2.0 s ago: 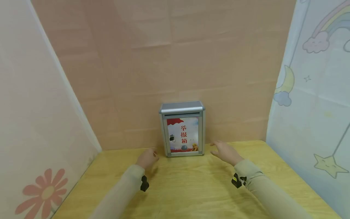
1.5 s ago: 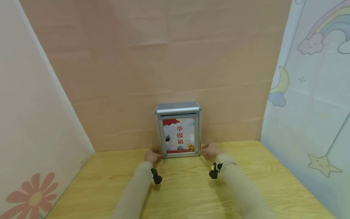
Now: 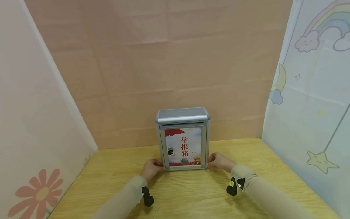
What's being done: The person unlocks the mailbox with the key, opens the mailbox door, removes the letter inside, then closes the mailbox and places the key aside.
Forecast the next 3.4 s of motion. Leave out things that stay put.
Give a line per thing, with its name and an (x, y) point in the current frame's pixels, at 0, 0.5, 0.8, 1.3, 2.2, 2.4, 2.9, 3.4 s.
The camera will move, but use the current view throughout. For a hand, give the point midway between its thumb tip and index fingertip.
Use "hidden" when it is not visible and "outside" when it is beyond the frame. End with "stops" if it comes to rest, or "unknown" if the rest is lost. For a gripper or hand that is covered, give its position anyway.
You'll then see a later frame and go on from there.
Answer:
right hand: (211, 166) (211, 166) (212, 170) (179, 156) (173, 154) (173, 155) stops

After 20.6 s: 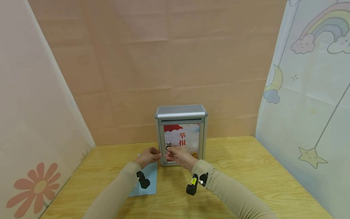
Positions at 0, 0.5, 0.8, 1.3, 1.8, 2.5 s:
key with black head: (168, 147) (168, 147) (168, 148) (171, 158) (183, 176) (185, 180)
right hand: (169, 151) (169, 151) (169, 152) (173, 164) (189, 180) (191, 182)

